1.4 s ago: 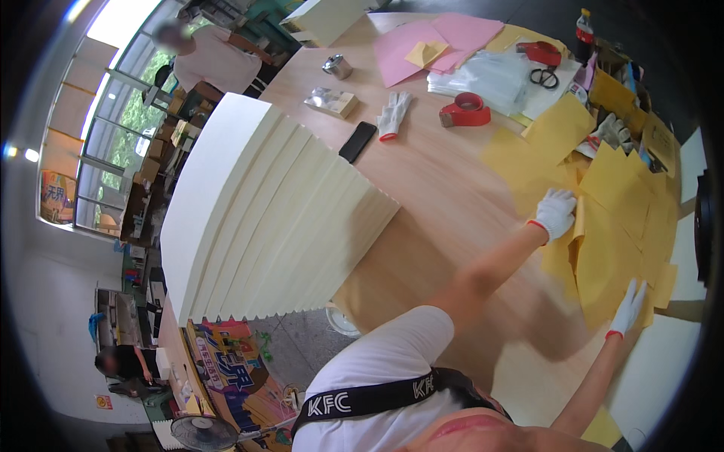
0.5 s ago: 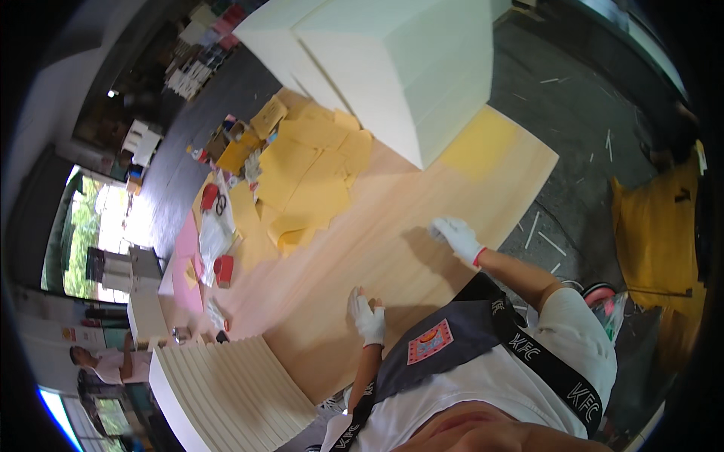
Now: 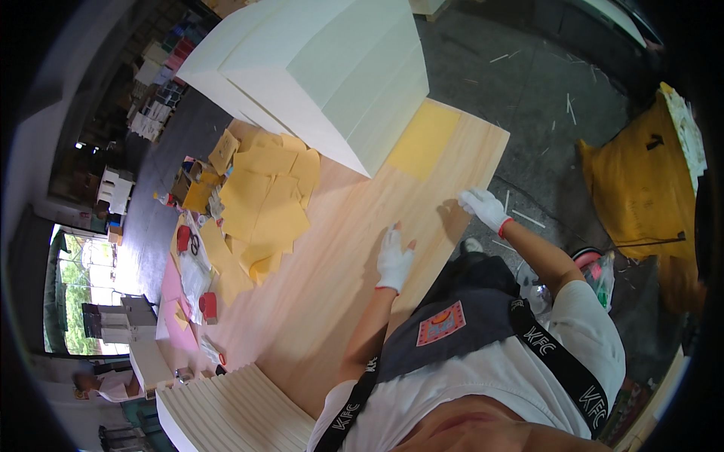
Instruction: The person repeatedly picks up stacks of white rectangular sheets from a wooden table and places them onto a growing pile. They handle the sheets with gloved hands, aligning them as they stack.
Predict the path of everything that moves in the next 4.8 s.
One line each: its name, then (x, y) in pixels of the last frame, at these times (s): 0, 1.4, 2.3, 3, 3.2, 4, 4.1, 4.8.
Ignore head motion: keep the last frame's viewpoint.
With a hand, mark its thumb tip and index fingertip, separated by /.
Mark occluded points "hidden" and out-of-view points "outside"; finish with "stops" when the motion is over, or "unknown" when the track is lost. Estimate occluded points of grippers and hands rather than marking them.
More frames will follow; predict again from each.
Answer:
tall stack of white sheets: (356, 88) (356, 88) (356, 88) (298, 126) (294, 140) (356, 121) (357, 121) (370, 106)
left hand: (413, 243)/(397, 223) (282, 257)/(273, 251) (332, 215)/(337, 216) (349, 225)/(348, 223) (360, 222)/(355, 220) (316, 188)/(317, 181) (314, 199)/(315, 190) (399, 219)/(383, 230)
right hand: (463, 195)/(460, 201) (410, 55)/(403, 61) (410, 76)/(400, 81) (353, 72)/(348, 83) (354, 81)/(352, 95) (459, 127)/(456, 126) (466, 118)/(462, 116) (379, 92)/(375, 99)

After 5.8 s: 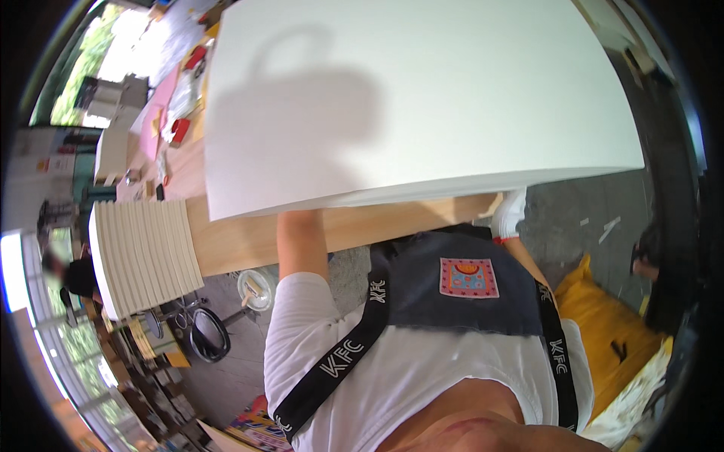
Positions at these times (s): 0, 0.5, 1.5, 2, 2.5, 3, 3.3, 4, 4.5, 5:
tall stack of white sheets: (419, 107) (407, 142) (422, 114) (421, 141) stops
bundle of white sheets: hidden hidden hidden hidden hidden (465, 85) (477, 92) (481, 99) (488, 100) (498, 115)
loose pile of yellow papers: (245, 87) (245, 87) (245, 87) (254, 71) (231, 102) hidden hidden hidden hidden hidden
left hand: (280, 153)/(297, 145) (320, 147)/(330, 142) (342, 141)/(328, 132) (316, 109)/(304, 99) (241, 44)/(249, 38) (524, 152)/(541, 58) (535, 154)/(551, 68) (530, 129)/(535, 56) (526, 124)/(529, 50) (531, 130)/(539, 55)
right hand: (519, 178)/(518, 174) (535, 175)/(527, 165) (531, 183)/(529, 171) (534, 252)/(524, 242) (516, 235)/(509, 218) (508, 216)/(494, 200) (504, 220)/(487, 202) (491, 223)/(473, 209) stops

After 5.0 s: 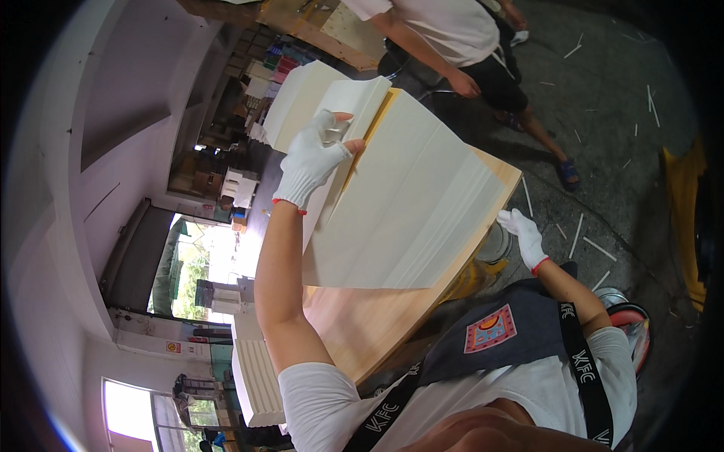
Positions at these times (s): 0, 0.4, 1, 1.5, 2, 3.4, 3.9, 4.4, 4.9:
bundle of white sheets: (333, 158) (318, 167) (223, 227) (242, 283) (303, 335) (365, 324) stops
yellow divider sheet: (382, 111) (382, 111) (382, 111) (382, 111) (382, 111) hidden (364, 107) (306, 116) hidden
left hand: (361, 145)/(345, 120) (362, 139)/(345, 114) (160, 231)/(165, 221) (214, 319)/(210, 303) (289, 342)/(283, 335) (345, 323)/(332, 317) (325, 175)/(331, 166) (289, 145)/(287, 138) (340, 130)/(331, 110)
right hand: (515, 210)/(501, 214) (514, 207)/(500, 211) (300, 289)/(287, 258) (321, 274)/(296, 243) (357, 332)/(355, 318) (392, 321)/(396, 312) (407, 305)/(411, 290) (426, 289)/(429, 276) (431, 285)/(431, 273)

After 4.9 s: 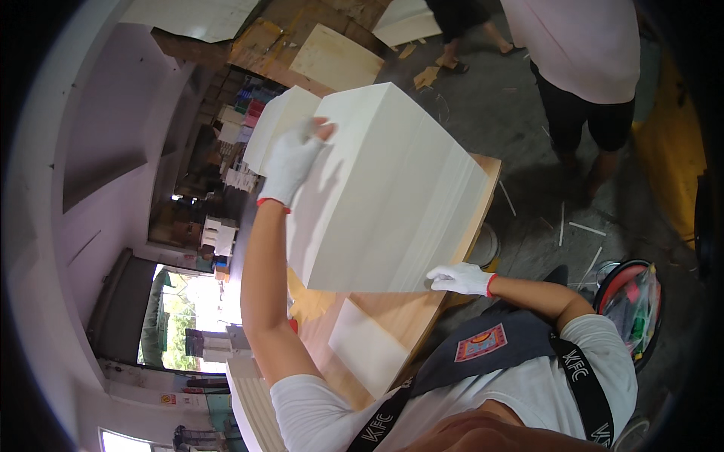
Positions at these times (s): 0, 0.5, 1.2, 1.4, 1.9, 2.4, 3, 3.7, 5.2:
bundle of white sheets: (328, 169) (329, 171) (326, 171) (325, 171) (319, 166) (306, 179) (217, 263) (287, 345) (369, 347)
left hand: (328, 137)/(317, 121) (359, 151)/(340, 134) (355, 151)/(338, 130) (355, 151)/(338, 128) (349, 145)/(334, 124) (349, 142)/(326, 125) (174, 288)/(171, 278) (267, 366)/(264, 352) (392, 395)/(379, 387)
right hand: (435, 287)/(431, 277) (440, 289)/(437, 279) (443, 293)/(440, 282) (443, 293)/(439, 282) (437, 270)/(433, 257) (365, 135)/(355, 116) (324, 222)/(310, 184) (328, 335)/(296, 334) (423, 348)/(400, 343)

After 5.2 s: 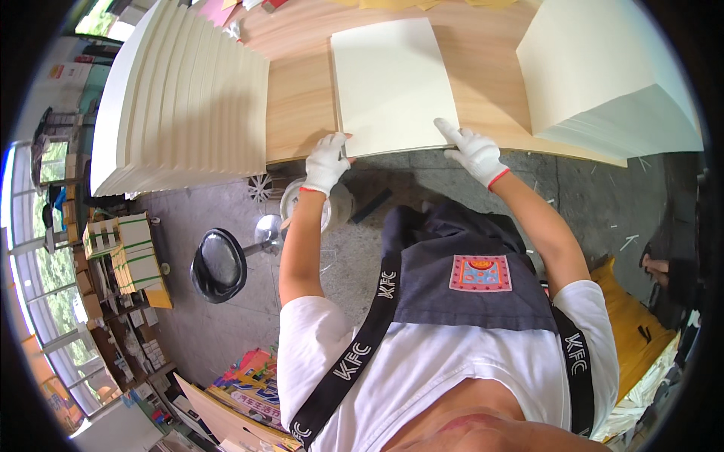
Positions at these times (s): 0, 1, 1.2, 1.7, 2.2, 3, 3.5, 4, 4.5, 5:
bundle of white sheets: (393, 86) (394, 87) (393, 87) (411, 88) stops
bundle of white sheets: hidden hidden hidden hidden hidden (608, 9) hidden (647, 48) hidden hidden
right hand: (451, 153)/(440, 121) (458, 149)/(441, 125) (458, 148)/(440, 125) (453, 149)/(438, 126) (476, 149)/(488, 120) (551, 162)/(554, 144) stops

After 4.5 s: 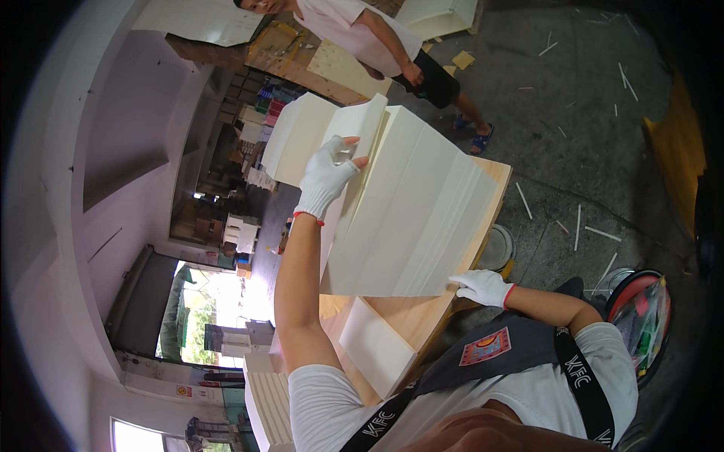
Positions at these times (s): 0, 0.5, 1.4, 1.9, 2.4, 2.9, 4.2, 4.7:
bundle of white sheets: (342, 181) (342, 181) (340, 181) (340, 179) (327, 185) (317, 182) (313, 369) (372, 343)
left hand: (366, 162)/(355, 142) (365, 162)/(353, 141) (366, 161)/(352, 140) (363, 162)/(350, 140) (366, 158)/(349, 135) (309, 149)/(303, 149) (309, 377)/(304, 373) (364, 377)/(357, 374)
right hand: (459, 293)/(453, 278) (460, 294)/(454, 279) (461, 293)/(454, 279) (460, 295)/(455, 281) (405, 162)/(392, 142) (384, 148)/(378, 137) (350, 358)/(325, 356) (376, 338)/(378, 319)

